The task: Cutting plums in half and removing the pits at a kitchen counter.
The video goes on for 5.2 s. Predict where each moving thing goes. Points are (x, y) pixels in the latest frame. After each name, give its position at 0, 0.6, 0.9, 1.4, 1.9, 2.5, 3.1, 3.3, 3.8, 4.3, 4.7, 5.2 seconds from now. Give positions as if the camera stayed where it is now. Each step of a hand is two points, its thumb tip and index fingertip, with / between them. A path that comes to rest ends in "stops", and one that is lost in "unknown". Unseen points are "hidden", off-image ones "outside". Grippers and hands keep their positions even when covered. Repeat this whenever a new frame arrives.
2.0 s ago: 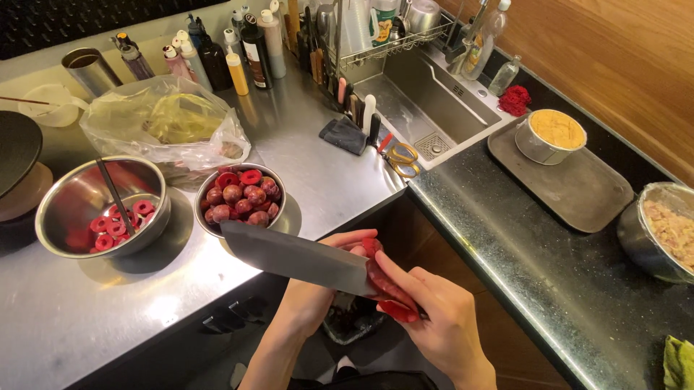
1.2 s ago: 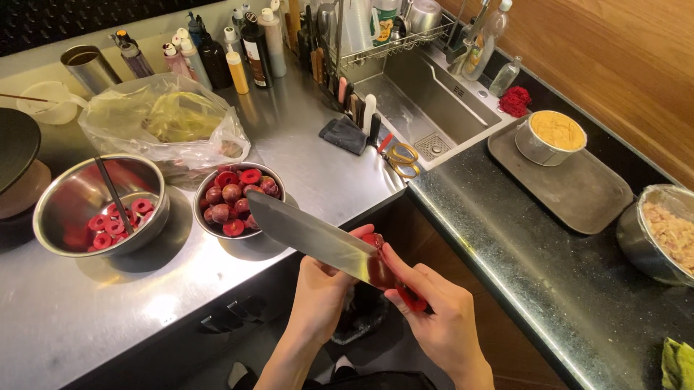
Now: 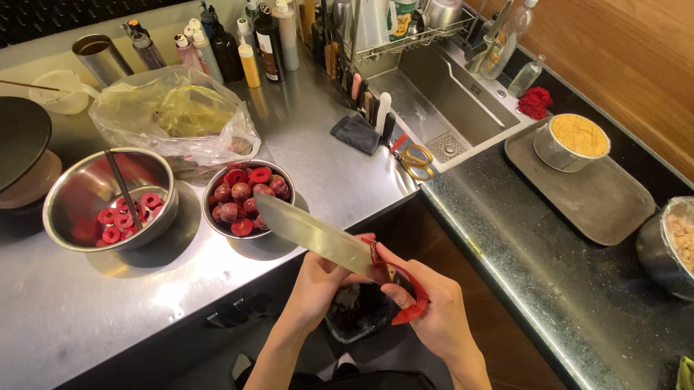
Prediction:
large kitchen knife: (329, 243) (332, 233) (334, 233) (340, 241) (337, 236) (346, 235) (338, 245) (340, 248) (338, 241) (359, 216) (396, 250) (415, 235)
red plum: (369, 251) (370, 241) (372, 242) (378, 244) (379, 245) (383, 241) (382, 245) (382, 247) (379, 242) (373, 253) (155, 212) (162, 220)
left hand: (353, 257)/(366, 233) (365, 259)/(366, 228) (364, 261)/(367, 229) (363, 256)/(369, 223) (372, 263)/(374, 232) (370, 265)/(372, 223) (370, 267)/(372, 232) (370, 274)/(374, 233) (380, 273)/(373, 231) (376, 272)/(360, 243) (173, 209)/(164, 202) (178, 225)/(163, 217)
right hand: (379, 287)/(385, 243) (389, 279)/(384, 240) (382, 280)/(385, 240) (389, 284)/(393, 244) (388, 286)/(391, 247) (395, 286)/(402, 243) (389, 294)/(395, 247) (389, 298)/(399, 247) (384, 293)/(398, 243) (391, 279)/(392, 245) (408, 266)/(399, 258) (395, 273)/(397, 280)

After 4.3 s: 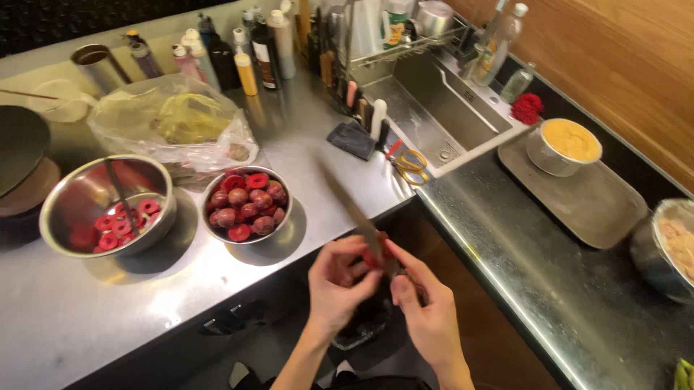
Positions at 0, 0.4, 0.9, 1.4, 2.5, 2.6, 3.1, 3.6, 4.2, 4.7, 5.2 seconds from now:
large kitchen knife: (358, 219) (395, 254) (414, 239) (393, 230) (316, 236) (316, 238) (316, 240) (317, 254) (323, 250) (313, 261) (319, 254)
red plum: (372, 256) (157, 218) (163, 227) hidden hidden hidden hidden hidden hidden hidden hidden
red plum: (233, 183) (233, 183) (233, 183) (235, 175) (349, 241) (349, 243) (351, 246) (354, 257) (351, 271) (361, 257) (359, 261)
left hand: (375, 274)/(359, 246) (175, 215)/(166, 208) (178, 231)/(163, 223) (244, 184)/(236, 172) (348, 255)/(347, 238) (347, 256)/(345, 238) (348, 258)/(346, 240) (350, 272)/(359, 248) (350, 272)/(364, 251) (358, 285)/(360, 242) (356, 289)/(358, 244)
right hand: (390, 280)/(391, 247) (407, 270)/(398, 262) (394, 277)/(397, 284) (382, 258)/(393, 257) (365, 289)/(371, 245) (367, 291)/(371, 246) (366, 289)/(371, 248) (371, 305)/(373, 255) (382, 300)/(373, 258) (370, 307)/(378, 254) (378, 305)/(378, 257)

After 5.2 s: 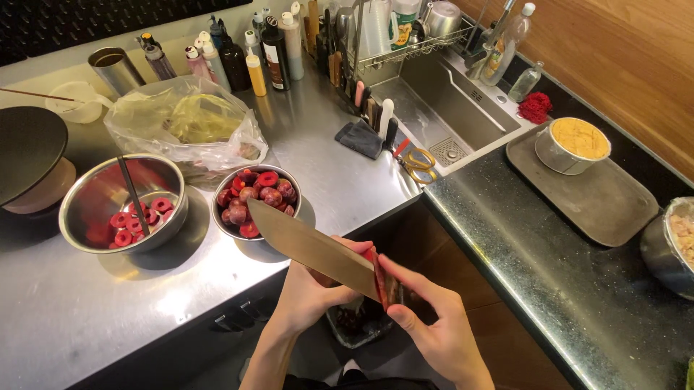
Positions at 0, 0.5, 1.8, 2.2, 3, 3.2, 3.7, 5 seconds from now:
left hand: (363, 291)/(364, 245) (362, 298)/(368, 250) (366, 304)/(376, 245) (369, 297)/(377, 238) (367, 296)/(378, 248) (372, 295)/(377, 240) (367, 302)/(378, 250) (366, 283)/(371, 253)

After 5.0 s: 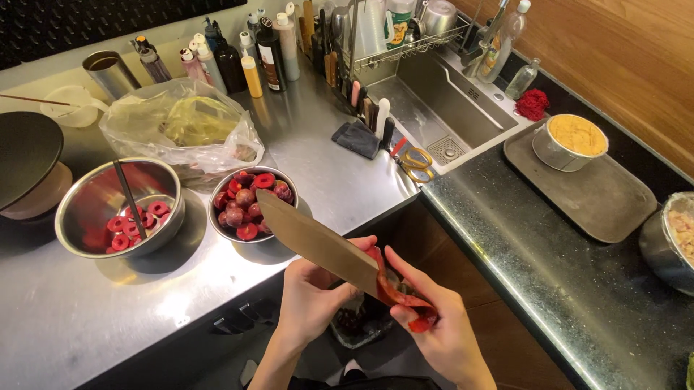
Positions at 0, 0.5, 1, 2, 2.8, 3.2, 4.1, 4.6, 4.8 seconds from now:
large kitchen knife: (329, 251) (320, 271) (323, 257) (411, 219) (340, 241) (313, 246) (339, 225) (383, 236) (387, 228)
red plum: (371, 260) (371, 261) (370, 259) (345, 247) (355, 260) (351, 251) (362, 261) (350, 251) (346, 249)
left hand: (363, 283)/(368, 252) (363, 283)/(366, 238) (359, 290)/(370, 243) (342, 260)/(342, 229) (329, 253)/(340, 236) (343, 259)/(348, 239) (366, 276)/(361, 243) (341, 256)/(347, 231) (339, 255)/(342, 231)
right hand: (389, 305)/(390, 257) (389, 310)/(388, 265) (385, 307)/(387, 259) (437, 252)/(401, 241) (382, 278)/(385, 245) (360, 295)/(365, 250) (380, 289)/(377, 251) (398, 266)/(403, 255) (397, 269)/(412, 261)

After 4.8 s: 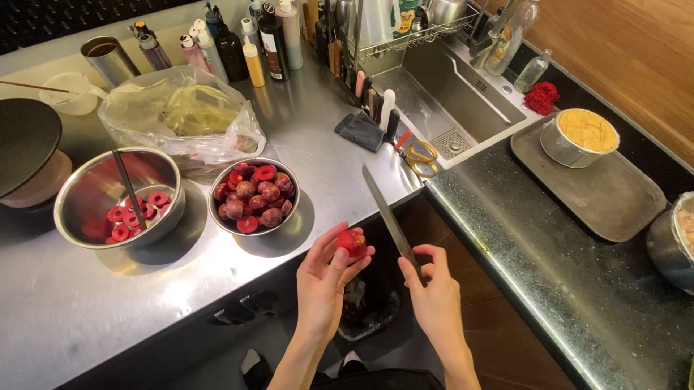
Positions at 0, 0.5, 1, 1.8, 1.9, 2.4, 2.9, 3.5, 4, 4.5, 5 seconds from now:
large kitchen knife: (391, 222) (321, 237) (328, 241) (401, 196) (409, 230) (388, 226) (401, 230) (409, 231) (288, 195) (309, 230) (324, 241)
red plum: (350, 244) (358, 245) (367, 252) (373, 258) (359, 256) (308, 242) (137, 207) (134, 233) (134, 233) hidden hidden
red plum: hidden hidden hidden hidden hidden hidden hidden (240, 209) (300, 228) (348, 231) (360, 250)
left hand: (344, 249)/(347, 225) (356, 257)/(352, 231) (357, 258)/(367, 235) (373, 268)/(367, 237) (352, 261)/(355, 233) (298, 250)/(310, 220) (156, 201)/(150, 197) (250, 217)/(238, 195) (291, 219)/(302, 205) (339, 244)/(346, 226) (352, 256)/(361, 240)
right hand: (402, 263)/(416, 255) (369, 291)/(377, 245) (383, 295)/(386, 248) (418, 253)/(418, 224) (422, 253)/(416, 232) (398, 262)/(406, 261) (403, 266)/(408, 250) (395, 267)/(412, 271) (323, 249)/(329, 214) (355, 275)/(362, 234) (374, 293)/(381, 245)

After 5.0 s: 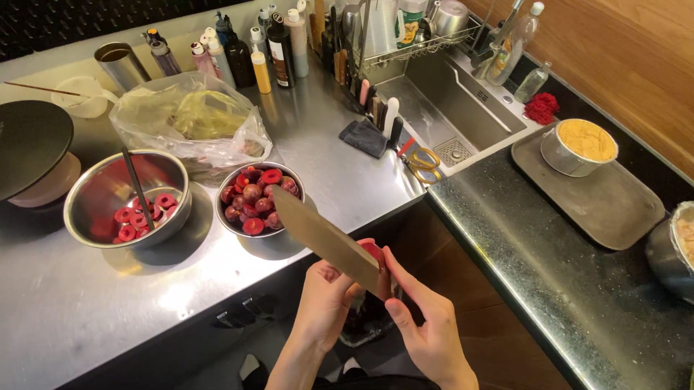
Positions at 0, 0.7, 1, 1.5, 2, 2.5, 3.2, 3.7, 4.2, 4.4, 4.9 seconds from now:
large kitchen knife: (336, 246) (344, 251) (343, 241) (345, 250) (351, 247) (342, 261) (354, 248) (346, 245) (356, 243) stops
red plum: (370, 256) (372, 277) (381, 255) (382, 267) (376, 278) (385, 262) (377, 279) (390, 256) (393, 257) (394, 261) (398, 251)
left hand: (363, 261)/(371, 246) (368, 274)/(382, 251) (378, 273)/(385, 235) (379, 291)/(381, 247) (373, 299)/(382, 260) (372, 294)/(383, 245) (370, 295)/(387, 251) (380, 280)/(390, 237) (385, 281)/(393, 237) (385, 285)/(396, 241) (385, 272)/(397, 237)
right hand: (387, 298)/(392, 251) (403, 304)/(392, 265) (395, 296)/(401, 255) (407, 307)/(404, 262) (415, 309)/(403, 266) (397, 311)/(410, 252) (414, 309)/(399, 267) (400, 300)/(413, 249) (404, 300)/(410, 249) (407, 298)/(408, 256) (405, 296)/(418, 243)

